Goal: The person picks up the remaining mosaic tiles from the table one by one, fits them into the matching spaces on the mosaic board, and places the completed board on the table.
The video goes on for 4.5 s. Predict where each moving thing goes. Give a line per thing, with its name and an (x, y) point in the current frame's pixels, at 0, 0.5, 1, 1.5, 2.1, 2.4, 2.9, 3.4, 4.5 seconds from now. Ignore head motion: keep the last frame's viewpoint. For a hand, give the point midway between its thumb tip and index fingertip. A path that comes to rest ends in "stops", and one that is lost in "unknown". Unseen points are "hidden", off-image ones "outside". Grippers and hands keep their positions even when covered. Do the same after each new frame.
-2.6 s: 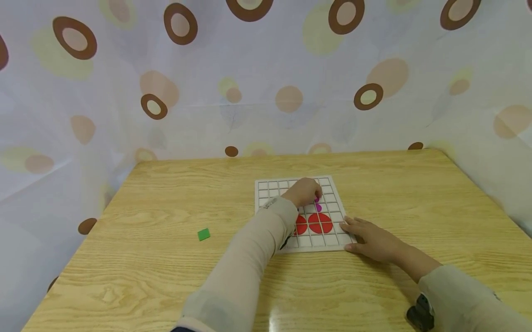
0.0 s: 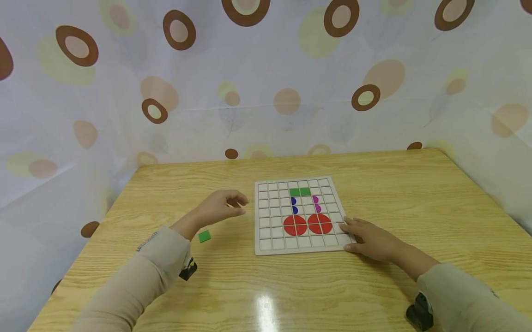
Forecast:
green square mosaic tile: (205, 236) (205, 236) (205, 236) (205, 234) (206, 234) (208, 235) (210, 234) (227, 227) (263, 211)
left hand: (254, 206) (230, 215) (219, 225) (217, 230) (217, 232) (217, 232) (219, 227) (235, 221) (269, 205)

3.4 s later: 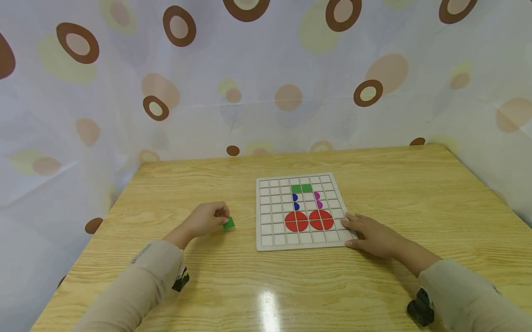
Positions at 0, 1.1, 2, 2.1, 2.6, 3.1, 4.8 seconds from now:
green square mosaic tile: (229, 223) (264, 207) (292, 192) (295, 191) (307, 186) (317, 184) hidden
left hand: (237, 217) (270, 201) (297, 188) (300, 187) (312, 182) (321, 181) unknown

